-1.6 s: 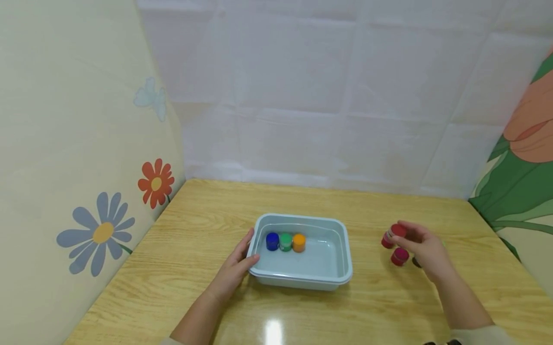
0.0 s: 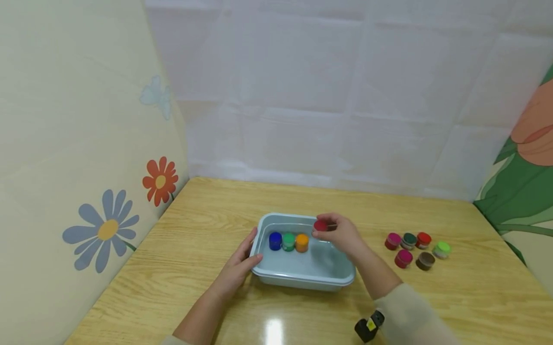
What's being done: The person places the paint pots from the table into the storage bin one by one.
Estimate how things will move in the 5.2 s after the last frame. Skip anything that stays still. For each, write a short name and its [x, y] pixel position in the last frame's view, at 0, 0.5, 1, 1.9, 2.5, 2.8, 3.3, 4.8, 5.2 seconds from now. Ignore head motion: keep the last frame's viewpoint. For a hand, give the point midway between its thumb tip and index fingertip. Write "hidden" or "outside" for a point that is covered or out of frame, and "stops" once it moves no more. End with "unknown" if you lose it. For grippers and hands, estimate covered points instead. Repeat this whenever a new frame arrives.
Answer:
dark red paint pot: [321, 228] [317, 233] [316, 237] [315, 243] stops
right hand: [297, 224] [294, 230] [293, 235] [293, 241] [295, 234] [303, 225] [332, 218] [407, 241] [406, 246]

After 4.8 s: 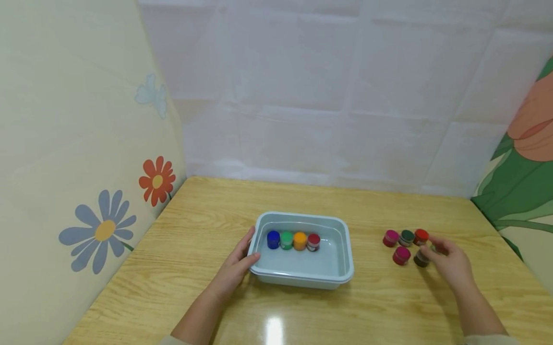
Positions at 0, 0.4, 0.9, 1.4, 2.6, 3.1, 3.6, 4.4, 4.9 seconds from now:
brown paint pot: [422, 258] [422, 258] [422, 257] [422, 258] [395, 231] [366, 224] [336, 223] [296, 234] [280, 242]
right hand: [405, 238] [404, 243] [402, 247] [402, 248] [374, 224] [345, 217] [315, 219] [275, 231] [258, 240]

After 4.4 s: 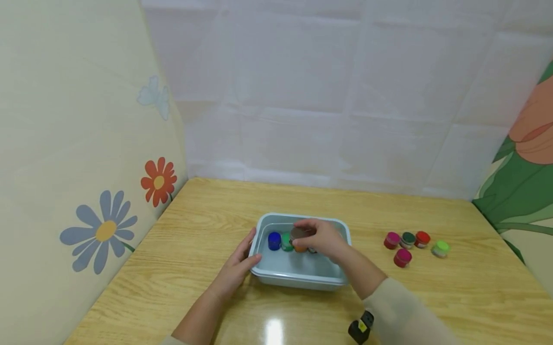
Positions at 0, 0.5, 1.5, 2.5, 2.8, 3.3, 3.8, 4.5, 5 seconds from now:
brown paint pot: [297, 236] [281, 243] [274, 250] stops
right hand: [276, 232] [259, 242] [254, 247] [253, 249] [256, 246] [268, 238] [298, 228] [354, 217] [392, 217]

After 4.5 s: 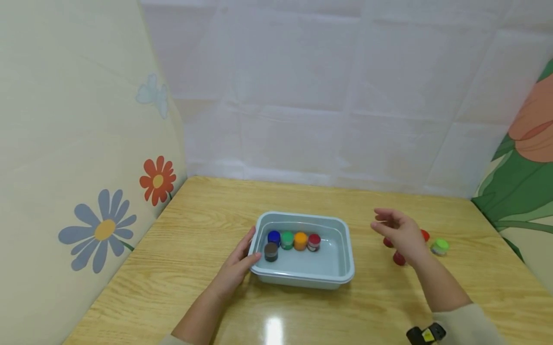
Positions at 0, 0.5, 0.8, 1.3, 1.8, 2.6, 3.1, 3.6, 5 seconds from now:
lime green paint pot: [440, 246] [440, 246] [440, 246] [440, 246] [440, 247] [441, 247] [436, 229] [406, 218] [308, 236]
right hand: [353, 215] [392, 216] [409, 221] [421, 230] [421, 237] [423, 238] [417, 222] [384, 211] [287, 234]

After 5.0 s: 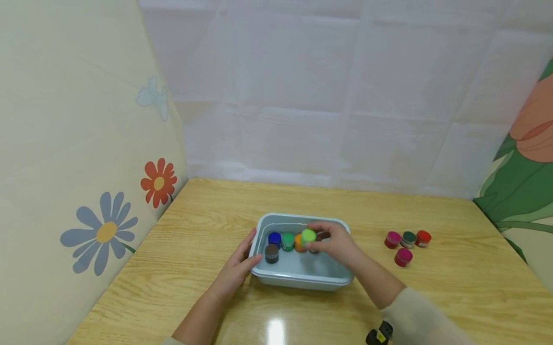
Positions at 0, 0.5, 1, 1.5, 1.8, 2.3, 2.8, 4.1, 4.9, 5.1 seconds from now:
lime green paint pot: [308, 238] [294, 245] [288, 250] stops
right hand: [288, 235] [274, 243] [268, 248] [267, 251] [267, 252] [271, 245] [296, 229] [367, 232] [382, 244] [381, 247]

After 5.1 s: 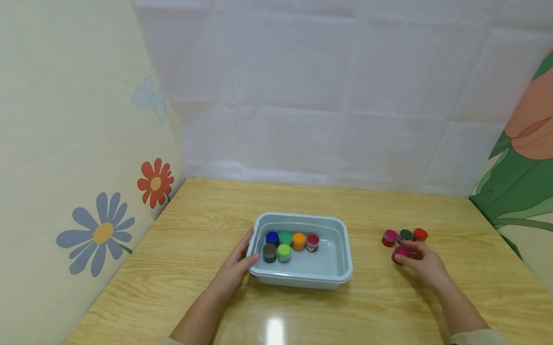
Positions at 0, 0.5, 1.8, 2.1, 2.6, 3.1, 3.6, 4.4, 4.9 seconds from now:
magenta paint pot: [399, 255] [400, 255] [389, 233] [374, 226] [340, 224] [313, 236] [301, 247] [298, 254] [297, 253]
right hand: [378, 245] [378, 246] [368, 227] [352, 220] [319, 219] [292, 232] [280, 244] [278, 250] [278, 249]

